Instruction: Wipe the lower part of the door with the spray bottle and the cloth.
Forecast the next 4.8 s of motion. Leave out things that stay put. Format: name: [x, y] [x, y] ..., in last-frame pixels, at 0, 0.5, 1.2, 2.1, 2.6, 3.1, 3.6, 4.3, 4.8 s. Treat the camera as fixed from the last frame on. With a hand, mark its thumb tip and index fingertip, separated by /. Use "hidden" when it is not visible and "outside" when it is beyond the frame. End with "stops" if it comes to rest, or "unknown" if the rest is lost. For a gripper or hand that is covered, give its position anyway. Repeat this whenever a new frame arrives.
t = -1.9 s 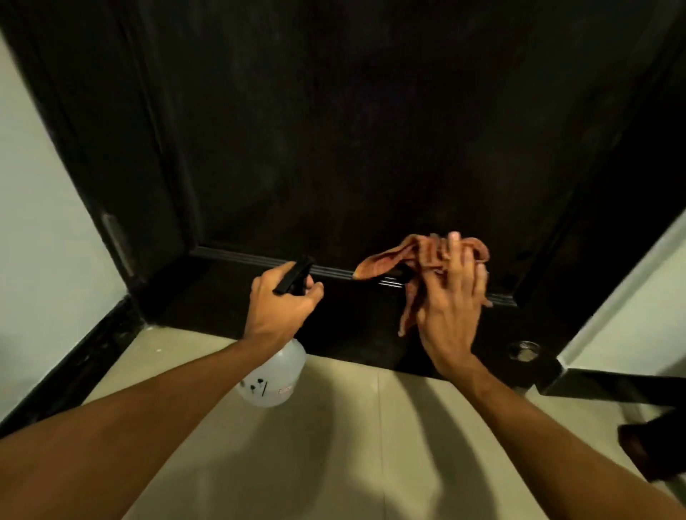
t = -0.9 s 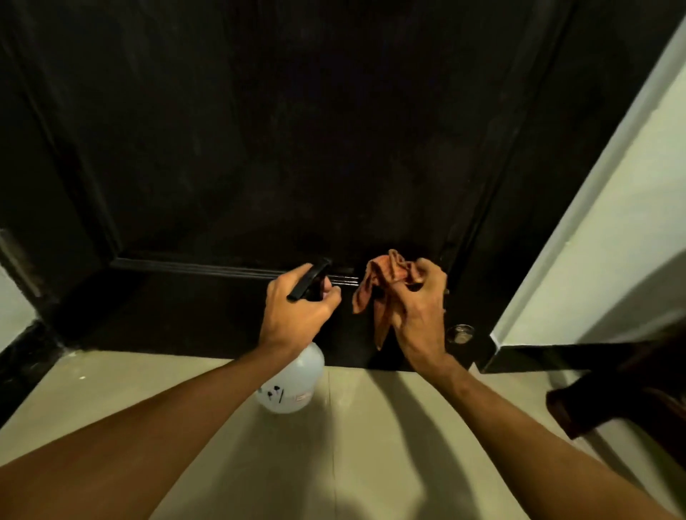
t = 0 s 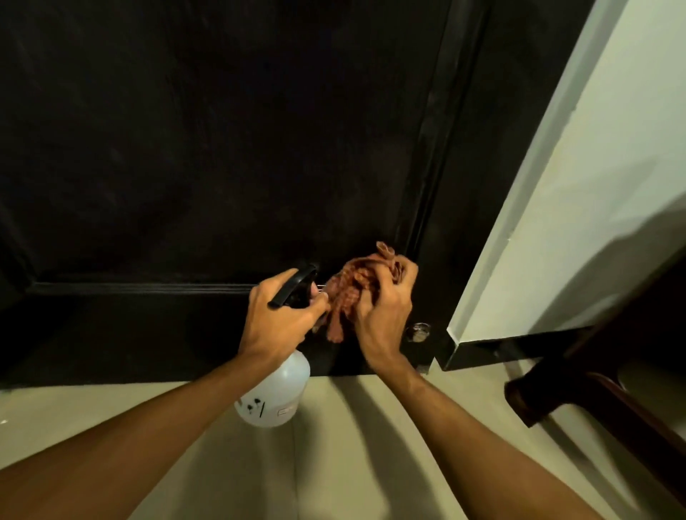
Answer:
white spray bottle with black trigger: [277, 373] [282, 351] [333, 261] outside outside outside outside outside outside
red checkered cloth: [356, 283] [400, 232] [427, 71] outside outside [22, 291] outside outside outside
left hand: [321, 293]/[312, 300] [332, 267]/[324, 275] [389, 157]/[378, 169] [2, 126]/outside outside outside outside outside outside
right hand: [371, 283]/[368, 259] [422, 231]/[417, 206] [445, 89]/[455, 46] outside outside [43, 286]/[27, 281] outside [0, 258]/outside outside

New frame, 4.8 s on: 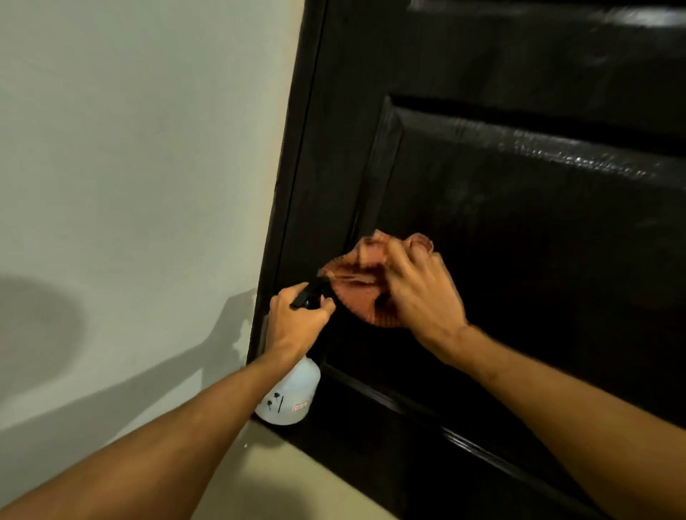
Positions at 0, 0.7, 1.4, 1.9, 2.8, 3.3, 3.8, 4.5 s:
white spray bottle with black trigger: [292, 381] [310, 339] [467, 321] [574, 347] [646, 467] outside outside outside
red checkered cloth: [367, 277] [391, 245] [574, 229] outside outside [627, 509] [531, 516] outside
left hand: [331, 297]/[326, 305] [352, 255]/[346, 264] [540, 225]/[533, 231] [663, 254]/[651, 257] outside [598, 460]/[595, 465] [551, 470]/[551, 476] outside
right hand: [401, 282]/[393, 264] [418, 243]/[409, 235] [576, 251]/[581, 202] outside outside [641, 510]/[667, 484] [539, 515]/[536, 475] outside

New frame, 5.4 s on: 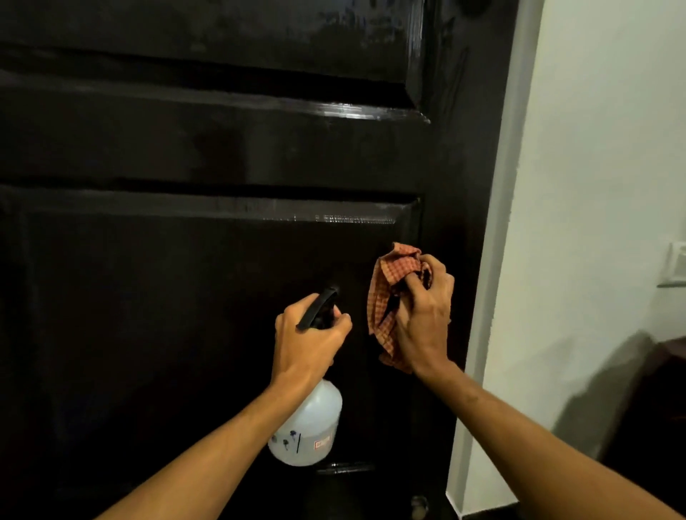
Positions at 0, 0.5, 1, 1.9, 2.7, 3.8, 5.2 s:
white spray bottle with black trigger: [309, 410] [308, 135] outside outside outside outside outside
red checkered cloth: [391, 289] [431, 109] outside outside outside outside outside
left hand: [343, 314]/[337, 323] [353, 100]/[348, 84] outside outside outside outside outside
right hand: [404, 292]/[400, 270] [450, 122]/[440, 89] outside outside outside outside outside

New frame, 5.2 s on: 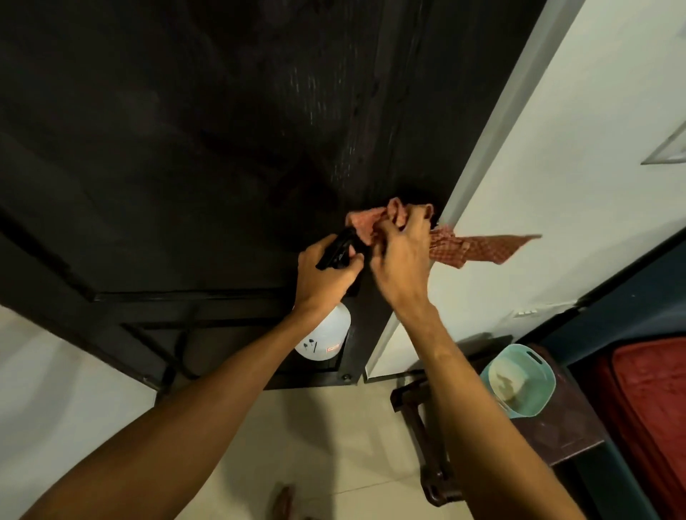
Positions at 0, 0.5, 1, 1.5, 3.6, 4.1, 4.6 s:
red checkered cloth: [429, 234] [403, 258] [380, 280] [375, 263] hidden [434, 245] [384, 230]
left hand: [358, 254]/[354, 257] [356, 253]/[348, 257] [359, 256]/[352, 257] [357, 252]/[350, 252] [357, 242]/[343, 234] [362, 241]/[356, 244] [368, 245]/[365, 242]
right hand: [385, 240]/[385, 224] [425, 243]/[419, 235] [387, 281]/[388, 265] [386, 256]/[369, 247] unknown

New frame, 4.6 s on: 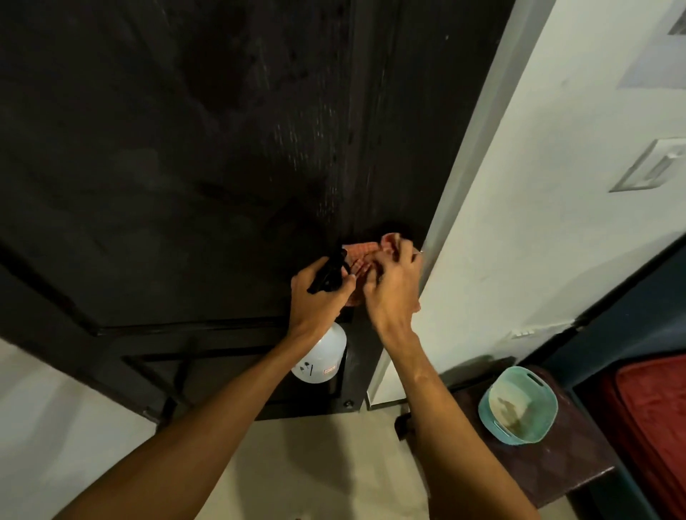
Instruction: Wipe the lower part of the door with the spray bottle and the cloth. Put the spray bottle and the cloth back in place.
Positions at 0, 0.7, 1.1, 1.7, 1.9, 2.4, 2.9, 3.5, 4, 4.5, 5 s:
white spray bottle with black trigger: [322, 347] [327, 369] [326, 387] [316, 381] [298, 376] [233, 384] outside outside outside outside outside
red checkered cloth: [370, 259] [392, 291] [385, 320] [397, 254] [370, 252] [316, 301] [187, 466] outside outside outside outside
left hand: [354, 275]/[350, 273] [357, 287]/[351, 286] [343, 307]/[343, 310] [327, 301]/[326, 302] [308, 295]/[304, 300] [248, 307]/[244, 308] [106, 483]/[101, 472] outside outside outside outside
right hand: [375, 273]/[372, 257] [413, 291]/[411, 279] [401, 313]/[401, 302] [382, 258]/[382, 228] [376, 267]/[384, 233] [321, 298]/[317, 281] [198, 455]/[183, 441] outside outside outside outside

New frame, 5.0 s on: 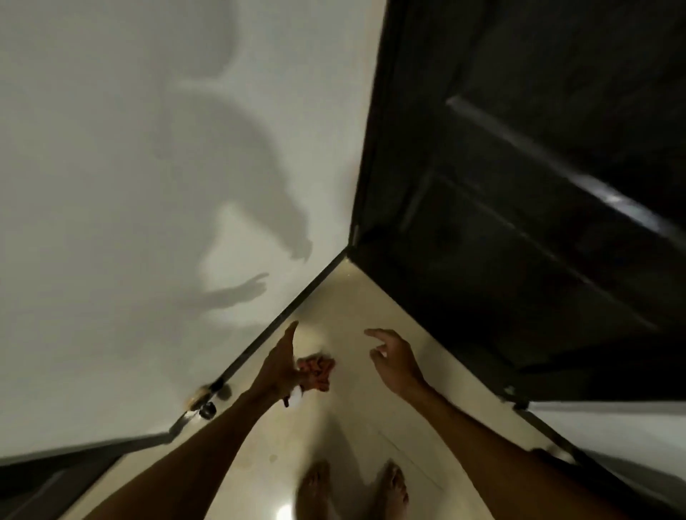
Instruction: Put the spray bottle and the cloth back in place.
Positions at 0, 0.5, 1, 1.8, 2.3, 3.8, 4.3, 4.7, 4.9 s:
dark wooden door with silver knob: [547, 161] [547, 161] [547, 161] outside outside outside stops
left hand: [322, 382]/[292, 324] outside outside outside outside outside [390, 209]/[361, 133] [269, 358]/[252, 327] [266, 401]/[251, 374]
right hand: [375, 356]/[365, 335] outside outside outside outside outside [500, 254]/[556, 180] [318, 371]/[323, 332] [315, 389]/[313, 360]

